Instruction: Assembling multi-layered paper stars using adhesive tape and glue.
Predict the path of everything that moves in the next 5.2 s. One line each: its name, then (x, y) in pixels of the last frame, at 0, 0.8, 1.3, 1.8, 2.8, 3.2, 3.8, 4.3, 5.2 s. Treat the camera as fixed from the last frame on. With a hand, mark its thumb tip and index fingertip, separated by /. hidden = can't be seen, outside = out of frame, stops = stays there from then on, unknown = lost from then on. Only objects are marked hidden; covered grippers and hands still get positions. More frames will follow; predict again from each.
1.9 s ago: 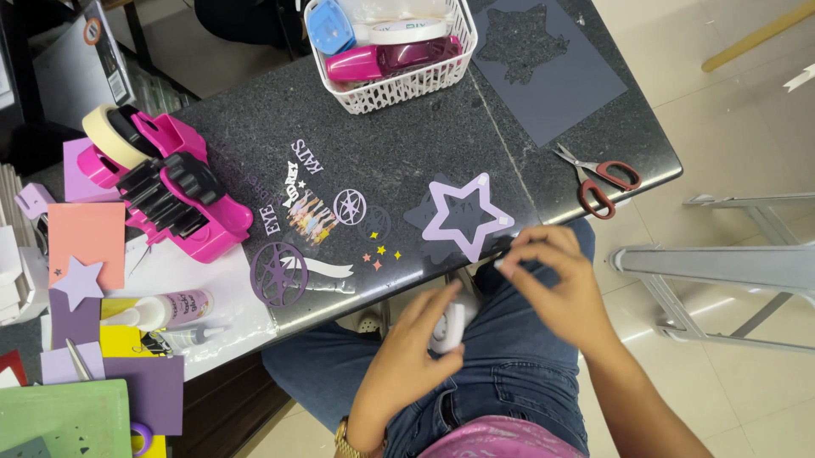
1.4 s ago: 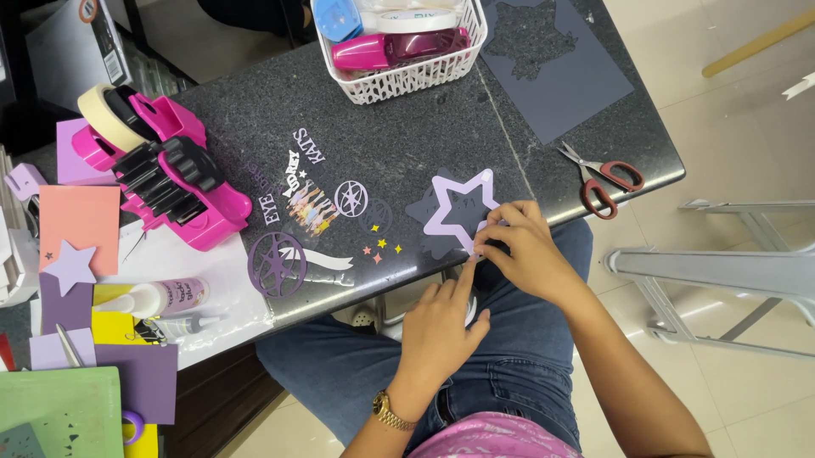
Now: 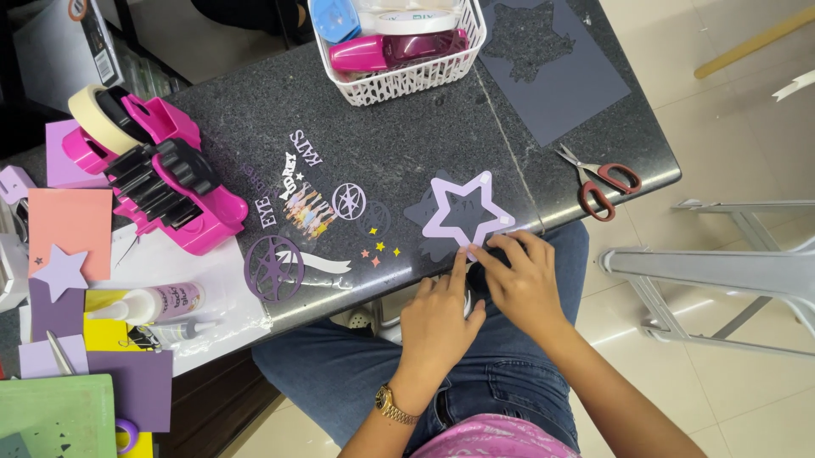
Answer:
white foam tape roll: (466, 303) (450, 315) (450, 318) (469, 335) (474, 373) (467, 366) (448, 386) (467, 354) (457, 302)
red-handled scissors: (599, 181) (596, 180) (612, 207) (554, 373) (552, 377) (545, 353) (587, 182) stops
left hand: (480, 305)/(458, 250) (455, 316)/(455, 286) (452, 317)/(451, 282) (482, 359)/(486, 302) (489, 402)/(503, 355) (477, 391)/(494, 357) (433, 394)/(446, 292) (482, 376)/(475, 293) (473, 314)/(454, 242)
right hand: (486, 261)/(473, 252) (598, 205)/(618, 180) (602, 220)/(614, 208) (578, 415)/(554, 387) (544, 411)/(580, 386) (548, 386)/(558, 350) (580, 196)/(595, 178) (477, 301)/(470, 291) (469, 205)/(469, 204)

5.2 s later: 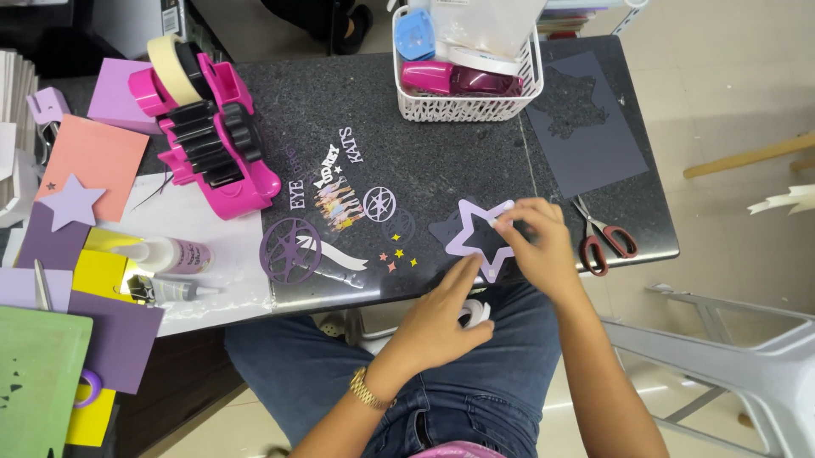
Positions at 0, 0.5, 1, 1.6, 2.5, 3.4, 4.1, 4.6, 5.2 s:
white foam tape roll: (474, 313) (484, 293) (484, 291) (487, 293) (474, 283) (454, 293) (451, 297) (488, 330) (491, 353)
red-handled scissors: (600, 237) (600, 237) (600, 237) (600, 237) (600, 237) (601, 232) (604, 261) (576, 365) (575, 370)
left hand: (489, 326)/(480, 256) (501, 307)/(486, 243) (503, 305)/(487, 244) (507, 309)/(491, 244) (487, 298)/(483, 264) (469, 311)/(456, 267) (460, 316)/(458, 260) (492, 358)/(510, 291) (497, 387)/(519, 324)
right hand: (498, 226)/(498, 225) (475, 209)/(472, 210) (473, 206)/(480, 207) (472, 198)/(486, 201) (479, 316)/(479, 291) (595, 250)/(611, 232) (603, 271)/(606, 267) (589, 395)/(565, 372) (577, 405)/(570, 381)

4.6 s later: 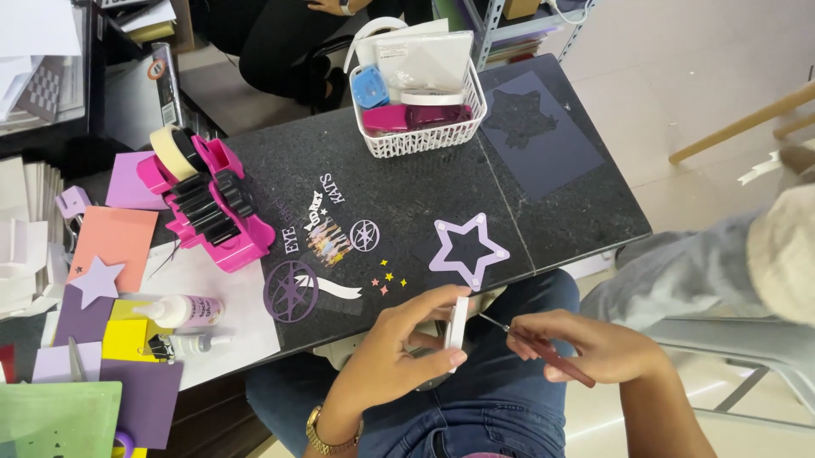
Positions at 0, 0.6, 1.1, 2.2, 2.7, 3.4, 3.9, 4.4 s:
white foam tape roll: (456, 331) (459, 349) (458, 350) (433, 358) (447, 343) (494, 339) (514, 241) (511, 202)
red-handled scissors: (541, 350) (543, 354) (542, 352) (549, 262) (572, 212) (579, 209) stops
left hand: (462, 355)/(470, 293) (468, 380)/(481, 320) (467, 379)/(483, 323) (436, 386)/(448, 320) (459, 378)/(418, 264) (511, 367)/(522, 284) (524, 261)/(529, 201) (505, 197)/(495, 165)
right hand: (547, 372)/(540, 360) (545, 385)/(547, 368) (534, 382)/(560, 359) (557, 284)/(556, 273) (564, 228)/(571, 211) (511, 299)/(506, 294) (581, 275)/(581, 273) (596, 294)/(596, 292)

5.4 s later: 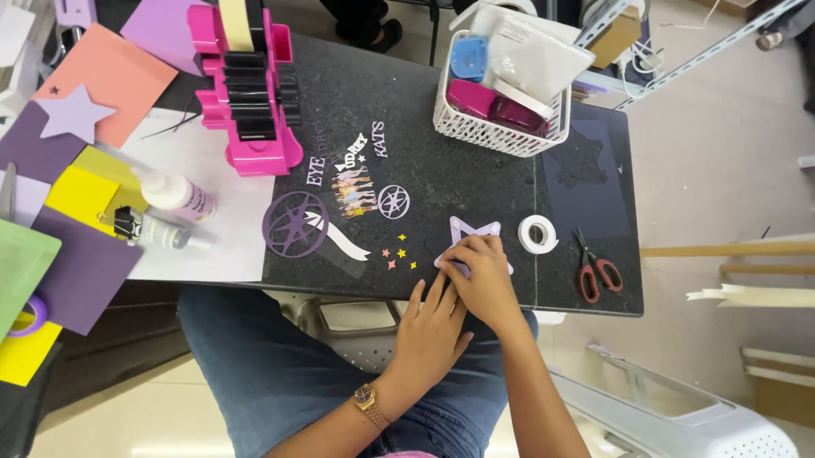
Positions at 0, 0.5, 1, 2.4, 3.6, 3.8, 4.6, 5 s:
lavender paper star outline: (474, 242) (474, 242) (474, 242) (470, 265) (530, 299) (526, 312) (497, 316) (494, 310)
left hand: (466, 333)/(467, 284) (462, 330)/(471, 280) (456, 321)/(472, 279) (460, 297)/(471, 298) (474, 345)/(479, 293) (464, 331)/(471, 317) (447, 322)/(447, 335) (448, 322)/(450, 313)
right hand: (442, 262)/(440, 263) (442, 262)/(442, 263) (442, 262)/(447, 266) (514, 274)/(517, 282) (564, 349)/(536, 353) (547, 378)/(507, 371) (571, 320)/(555, 321) (557, 314)/(551, 316)

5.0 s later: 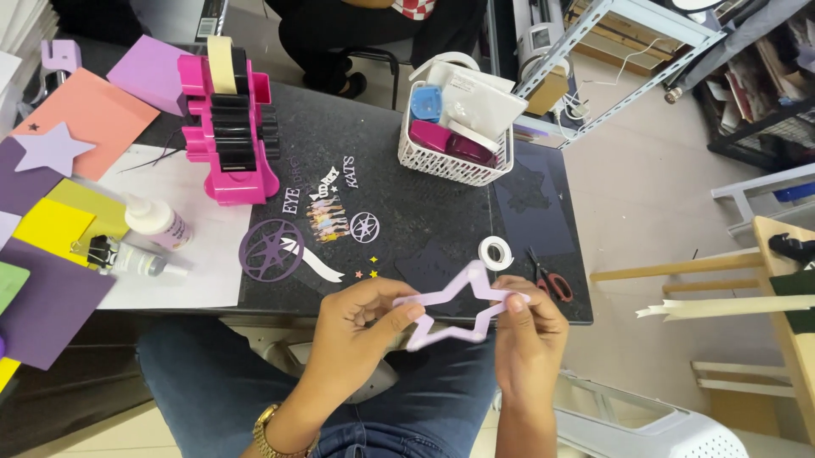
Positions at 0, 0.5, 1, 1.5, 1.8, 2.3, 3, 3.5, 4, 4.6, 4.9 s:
lavender paper star outline: (458, 305) (435, 329) (436, 327) (437, 336) (436, 333) (443, 342) (439, 325) (441, 323) (438, 316) stops
left hand: (418, 308)/(419, 302) (422, 323)/(416, 329) (419, 319)/(424, 307) (438, 317)/(440, 313) (440, 319)/(441, 314) (439, 318)/(441, 315) (435, 313)/(441, 307) (434, 306)/(440, 303) stops
right hand: (510, 298)/(505, 300) (452, 310)/(444, 311) (468, 308)/(471, 300) (452, 308)/(448, 303) (451, 309)/(447, 305) (452, 310)/(446, 304) (449, 305)/(443, 300) (451, 298)/(443, 290) (449, 299)/(443, 289) (450, 298)/(445, 296) (473, 295)/(467, 296)

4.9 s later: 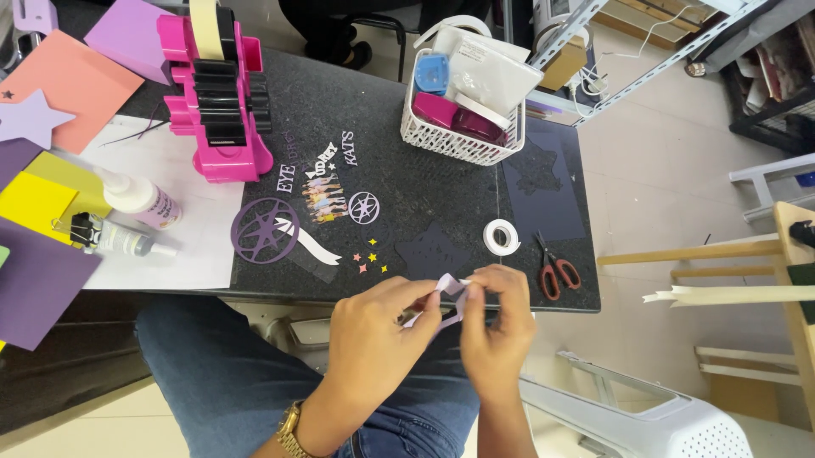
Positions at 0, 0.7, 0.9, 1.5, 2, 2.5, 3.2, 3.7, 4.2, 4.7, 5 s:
lavender paper star outline: (446, 303) (441, 316) (437, 316) (422, 351) (416, 335) (409, 330) (418, 311) (415, 321) (426, 304) (429, 295) (418, 314)
left hand: (433, 297)/(442, 290) (410, 286)/(406, 289) (408, 291)/(405, 294) (416, 314)/(425, 319) (408, 302)/(423, 288) (409, 293)/(415, 288) (408, 289)/(409, 306) (411, 289)/(416, 289) (412, 299)/(426, 285) (416, 299)/(426, 281) (411, 295)/(426, 292)
right hand: (479, 285)/(471, 285) (539, 291)/(535, 282) (497, 282)/(478, 273) (435, 303)/(436, 299) (423, 292)/(421, 279) (422, 284)/(419, 278) (436, 262)/(431, 260) (431, 276)/(426, 273) (429, 288)/(425, 274) (429, 285)/(429, 284) (456, 286)/(448, 286)

